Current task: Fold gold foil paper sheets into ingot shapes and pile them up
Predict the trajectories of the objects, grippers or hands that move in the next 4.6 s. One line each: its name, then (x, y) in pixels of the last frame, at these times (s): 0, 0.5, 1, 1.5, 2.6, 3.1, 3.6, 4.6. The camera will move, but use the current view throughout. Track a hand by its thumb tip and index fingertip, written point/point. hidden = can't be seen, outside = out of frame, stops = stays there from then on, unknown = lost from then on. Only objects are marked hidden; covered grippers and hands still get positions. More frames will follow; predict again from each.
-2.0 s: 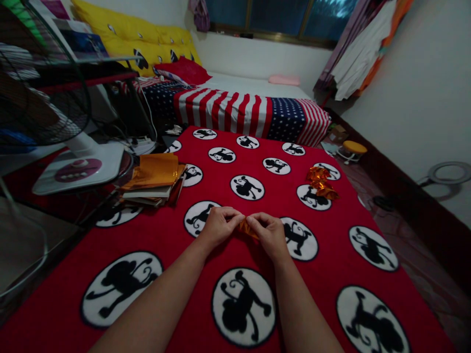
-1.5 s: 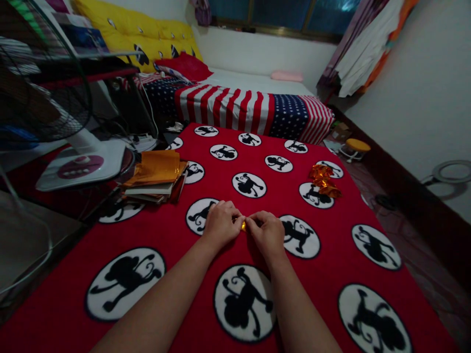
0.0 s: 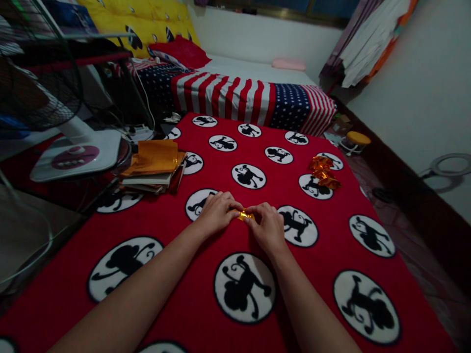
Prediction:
gold foil paper ingot: (244, 216) (246, 217) (247, 216) (245, 216) (248, 216) (239, 217) (240, 222) (236, 199)
left hand: (240, 213)/(243, 211) (229, 209)/(244, 210) (240, 213)/(244, 210) (222, 215)/(245, 210) (243, 209)/(241, 207) (243, 206)/(239, 201) (244, 208)/(241, 203) (240, 202)/(239, 197)
right hand: (247, 218)/(247, 212) (263, 223)/(251, 214) (248, 218)/(254, 216) (266, 231)/(259, 216) (260, 216)/(255, 223) (250, 225)/(248, 239) (251, 226)/(244, 243) (254, 208)/(250, 206)

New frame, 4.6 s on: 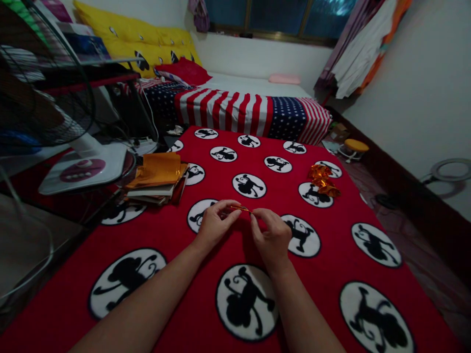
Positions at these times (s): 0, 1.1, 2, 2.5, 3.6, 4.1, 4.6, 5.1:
gold foil paper ingot: (237, 209) (252, 217) (249, 217) (250, 216) (256, 221) (257, 220) (257, 219) (252, 219)
left hand: (241, 212)/(240, 207) (240, 219)/(250, 215) (239, 220)/(249, 214) (240, 222)/(249, 216) (240, 219)/(249, 213) (242, 222)/(254, 215) (241, 222)/(252, 216) (238, 220)/(247, 214)
right hand: (255, 217)/(251, 215) (256, 222)/(254, 214) (257, 223)/(252, 216) (257, 222)/(254, 218) (252, 221)/(255, 213) (256, 223)/(260, 211) (255, 222)/(261, 210) (262, 219)/(268, 211)

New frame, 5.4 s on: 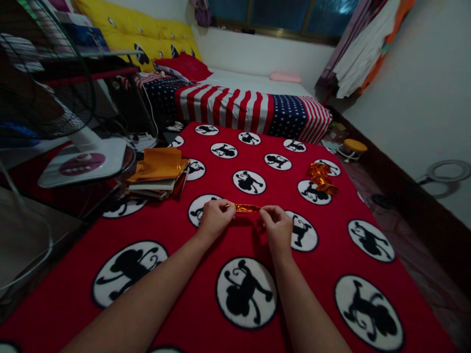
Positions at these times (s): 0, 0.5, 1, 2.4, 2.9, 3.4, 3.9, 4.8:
gold foil paper ingot: (246, 209) (245, 213) (245, 213) (245, 211) (245, 216) (245, 215) (248, 196) (248, 199)
left hand: (233, 207)/(238, 211) (239, 212)/(239, 209) (234, 212)/(238, 209) (231, 211)/(237, 209) (232, 212)/(232, 215) (232, 211)/(231, 216) (236, 191)/(235, 197) (237, 196)/(236, 202)
right hand: (261, 209)/(261, 212) (254, 215)/(254, 215) (254, 215)/(253, 217) (258, 214)/(257, 213) (257, 216)/(257, 223) (256, 213)/(256, 218) (260, 197)/(259, 204) (259, 199)/(259, 207)

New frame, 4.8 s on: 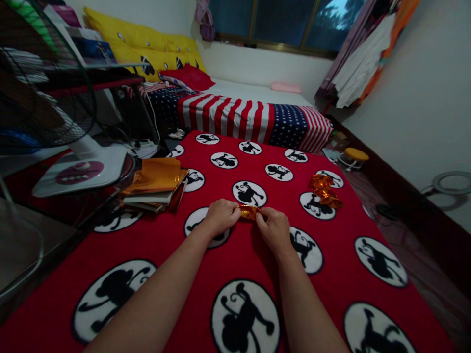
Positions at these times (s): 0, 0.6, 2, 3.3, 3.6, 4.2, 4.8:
left hand: (237, 210)/(236, 216) (237, 210)/(235, 218) (236, 219)/(228, 224) (236, 218)/(230, 224) (237, 218)/(232, 223) (240, 217)/(233, 224) (243, 217)/(235, 225)
right hand: (260, 213)/(260, 222) (255, 216)/(256, 225) (257, 220)/(260, 230) (257, 223)/(262, 232) (257, 222)/(261, 231) (259, 219)/(262, 229) (260, 218)/(263, 229)

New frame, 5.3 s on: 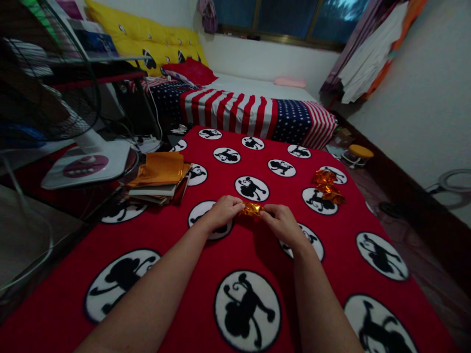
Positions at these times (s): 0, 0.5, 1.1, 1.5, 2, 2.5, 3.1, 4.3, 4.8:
left hand: (244, 207)/(236, 215) (243, 208)/(237, 216) (249, 206)/(239, 217) (243, 195)/(236, 211) (241, 201)/(234, 211) (239, 206)/(238, 212) (240, 211)/(236, 214) (233, 186)/(233, 197) (247, 208)/(239, 206)
right hand: (261, 213)/(264, 223) (261, 216)/(264, 225) (261, 214)/(266, 224) (264, 203)/(264, 213) (262, 206)/(266, 218) (259, 208)/(260, 214) (259, 211)/(258, 217) (269, 206)/(267, 203) (265, 207)/(266, 204)

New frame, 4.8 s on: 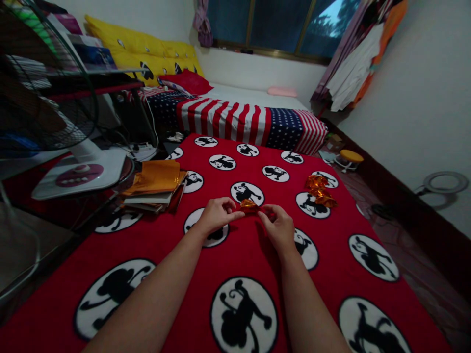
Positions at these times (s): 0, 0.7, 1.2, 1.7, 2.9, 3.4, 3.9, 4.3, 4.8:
gold foil paper ingot: (249, 206) (260, 202) (300, 203) (302, 206) (324, 205) (326, 206) (328, 205) stops
left hand: (243, 214)/(235, 212) (240, 215)/(238, 215) (240, 213)/(238, 215) (239, 212)/(238, 214) (239, 211)/(237, 213) (238, 209)/(237, 212) (235, 205)/(234, 209) (233, 207)/(234, 209) (157, 195)/(162, 186)
right hand: (260, 212)/(261, 209) (270, 212)/(272, 217) (292, 215)/(293, 220) (298, 214)/(295, 217) (336, 212)/(338, 212) (338, 217)/(338, 216) (312, 213)/(313, 214) (248, 228)/(246, 226) (251, 227)/(247, 228)

